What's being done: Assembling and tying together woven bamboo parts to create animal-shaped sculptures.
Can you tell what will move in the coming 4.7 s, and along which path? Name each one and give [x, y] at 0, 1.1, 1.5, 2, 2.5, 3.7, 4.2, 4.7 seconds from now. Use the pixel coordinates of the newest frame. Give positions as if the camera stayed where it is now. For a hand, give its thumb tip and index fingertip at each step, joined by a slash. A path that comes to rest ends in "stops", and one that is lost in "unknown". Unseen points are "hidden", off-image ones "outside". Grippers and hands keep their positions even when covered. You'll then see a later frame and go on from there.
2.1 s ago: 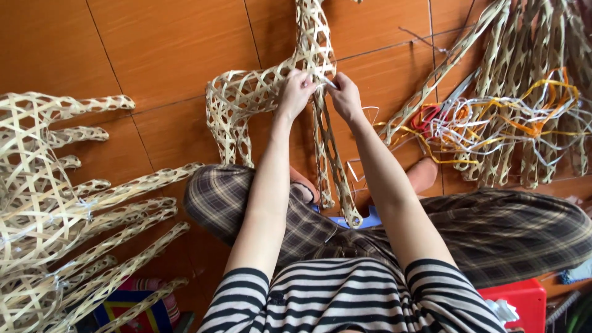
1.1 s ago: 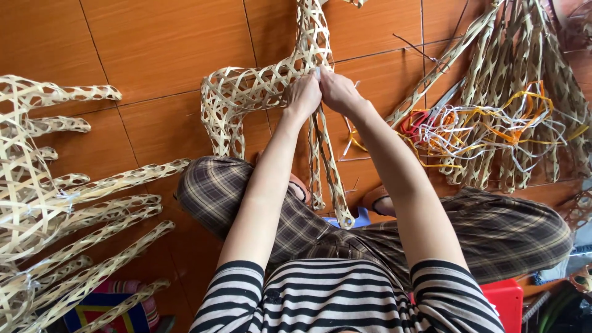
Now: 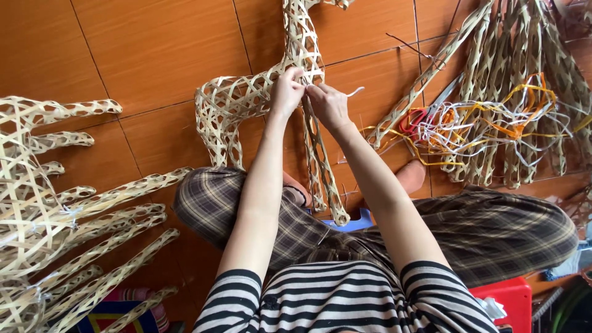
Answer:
red-handled scissors: [426, 113] [426, 113] [426, 113] [414, 127] [443, 123] [346, 129] [365, 131] [394, 135]
white plastic ribbon: [353, 93] [358, 102] [331, 98] [336, 71] [337, 82] [348, 91] [375, 126] [534, 190]
left hand: [306, 85]/[304, 71] [307, 94]/[306, 91] [311, 97]/[309, 91] [307, 103]/[304, 78] [313, 86]/[313, 79] [319, 73]/[325, 70] [343, 118]/[353, 120] [296, 69]/[277, 50]
right hand: [308, 93]/[310, 93] [314, 81]/[311, 70] [405, 97]/[399, 103] [394, 138]/[424, 120] [451, 113]/[446, 118] [334, 124]/[342, 129] [401, 117]/[406, 117] [568, 179]/[554, 178]

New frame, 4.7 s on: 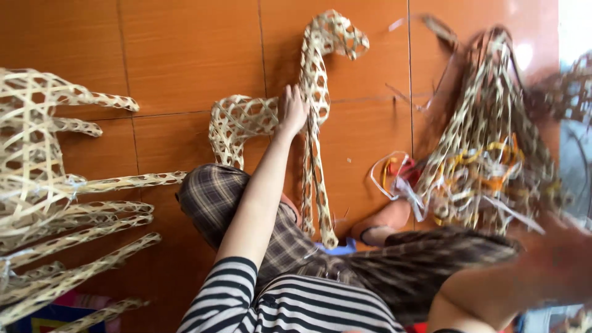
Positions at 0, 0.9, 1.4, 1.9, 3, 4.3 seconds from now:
woven bamboo horse: [282, 111] [243, 29] [266, 25] [275, 36] [281, 38] [284, 34]
white plastic ribbon: [509, 213] [347, 126] hidden hidden hidden [306, 204]
left hand: [311, 98]/[297, 79] [295, 70]/[263, 17] [293, 69]/[270, 29] [297, 72]/[271, 31] [316, 75]/[296, 61] [318, 74]/[316, 82]
right hand: [535, 204]/[524, 202] [335, 142]/[337, 126] [308, 107]/[326, 83] [308, 101]/[326, 95] [310, 114]/[318, 103] [309, 184]/[301, 188]

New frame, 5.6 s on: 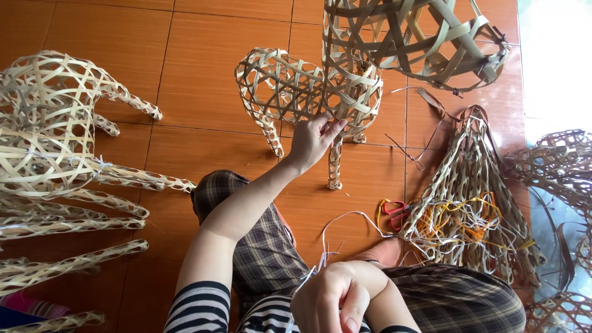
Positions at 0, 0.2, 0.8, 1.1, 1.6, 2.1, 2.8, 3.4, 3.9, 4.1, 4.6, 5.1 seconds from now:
woven bamboo horse: [326, 85] [325, 86] [324, 86] [324, 85] [326, 84] [326, 86] [329, 86] [334, 91] [334, 94] [332, 93] [335, 97] [340, 95]
white plastic ribbon: [324, 250] [323, 250] [323, 249] [324, 250] [287, 270] [310, 210] [331, 220] [354, 212] [355, 214] [357, 214] [369, 214] [363, 212]
left hand: [342, 124]/[334, 133] [342, 124]/[335, 133] [341, 124]/[335, 132] [341, 124]/[334, 133] [342, 123]/[336, 130] [344, 124]/[334, 133] [346, 123]/[345, 123] [345, 127]/[347, 124] [342, 127]/[345, 123] [340, 126]/[342, 122] [341, 123]/[343, 123] [348, 122]/[352, 112]
right hand: [388, 253]/[375, 261] [391, 258]/[378, 265] [360, 312]/[341, 322] [363, 324]/outside [311, 244]/[299, 247] [310, 204]/[306, 195] [348, 173]/[352, 172] [364, 120]/[367, 122] [356, 123]/[355, 123] [356, 126]/[357, 124] [353, 126]/[351, 122] [355, 123]/[349, 120]

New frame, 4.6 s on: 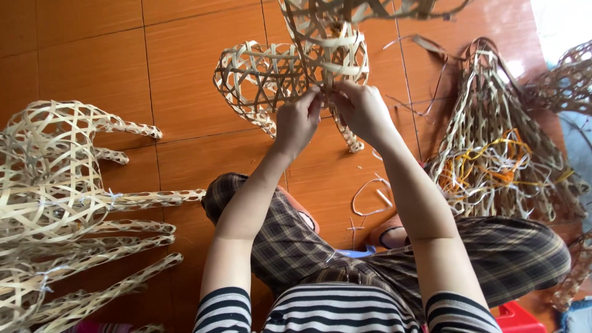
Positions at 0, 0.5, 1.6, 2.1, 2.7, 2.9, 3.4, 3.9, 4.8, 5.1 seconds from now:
woven bamboo horse: [307, 69] [311, 66] [316, 73] [315, 98] [314, 99] [313, 99] [311, 103] [312, 103] [304, 101] [297, 90]
white plastic ribbon: [370, 182] [362, 182] [356, 164] [341, 181] [346, 191] [350, 190] [349, 187] [351, 185] [309, 129] [320, 122]
left hand: [321, 95]/[323, 95] [326, 93]/[329, 81] [328, 98]/[334, 97] [323, 102]/[318, 107] [320, 99]/[311, 111] [324, 101]/[316, 106] [315, 106]/[313, 106] [316, 111]/[313, 108] [307, 144]/[307, 139] [314, 122]/[309, 120]
right hand: [333, 96]/[330, 92] [333, 92]/[327, 91] [338, 98]/[333, 107] [338, 104]/[322, 97] [336, 112]/[320, 105] [332, 113]/[322, 102] [333, 119]/[320, 107] [332, 119]/[319, 109] [323, 123]/[324, 116] [321, 132]/[333, 104]

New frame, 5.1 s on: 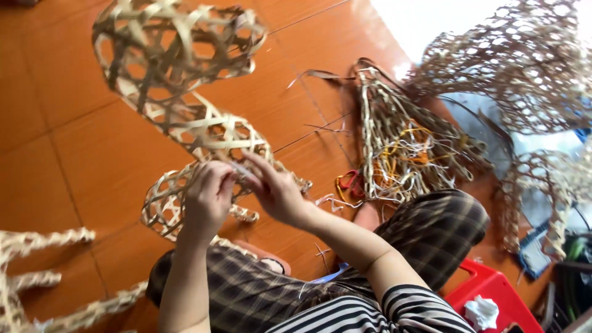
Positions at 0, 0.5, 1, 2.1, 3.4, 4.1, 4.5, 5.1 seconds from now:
woven bamboo horse: [211, 153] [233, 153] [231, 154] [230, 155] [245, 159] [251, 168] [250, 162] [256, 162]
white plastic ribbon: [242, 171] [249, 226] [252, 220] [241, 207] [277, 184] [257, 155] [260, 156] [267, 152]
left hand: [237, 174]/[231, 173] [242, 182]/[238, 177] [247, 184]/[242, 186] [234, 171]/[238, 180] [253, 159]/[253, 155] [255, 148]/[257, 143] [255, 151]/[240, 136] [262, 156]/[259, 156]
right hand: [248, 179]/[248, 152] [248, 187]/[236, 171] [251, 192]/[248, 177] [261, 163]/[265, 157] [265, 165]/[258, 158] [258, 161]/[253, 155] [261, 155]/[259, 150] [269, 143]/[262, 139]

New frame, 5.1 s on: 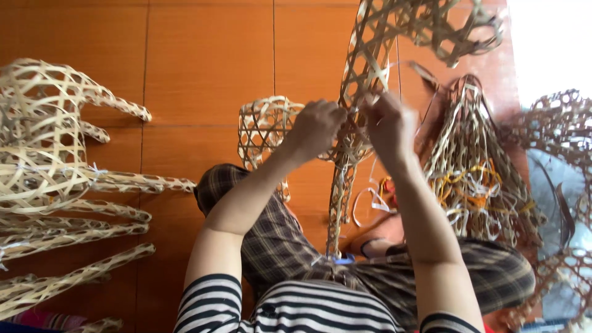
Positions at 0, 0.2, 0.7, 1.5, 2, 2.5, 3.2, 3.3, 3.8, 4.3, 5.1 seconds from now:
woven bamboo horse: [338, 120] [336, 120] [328, 125] [317, 56] [310, 61] [301, 63] [315, 70] stops
red-handled scissors: [390, 190] [390, 190] [390, 190] [398, 182] [385, 183] [383, 163] [346, 141] [341, 131] [347, 141] [349, 134] [368, 136]
white plastic ribbon: [353, 116] [352, 114] [332, 167] [345, 148] [337, 168] [342, 169] [325, 173] [322, 174] [320, 178] [326, 163] [330, 187]
left hand: [344, 117]/[341, 115] [344, 116]/[345, 115] [340, 115]/[339, 120] [315, 106]/[317, 103] [310, 107]/[309, 106] [310, 108]/[308, 107] [320, 113]/[320, 116] [322, 113]/[321, 115] [319, 115]/[318, 118] [322, 115]/[320, 119] [329, 122]/[323, 120]
right hand: [363, 107]/[359, 100] [373, 102]/[380, 109] [327, 216]/[328, 187] [394, 185]/[401, 185] [373, 179]/[393, 181] [375, 158]/[373, 162] [361, 164]/[337, 156] [356, 148]/[330, 143] [348, 167]/[332, 148] [339, 146]/[331, 136] [358, 139]/[355, 138]

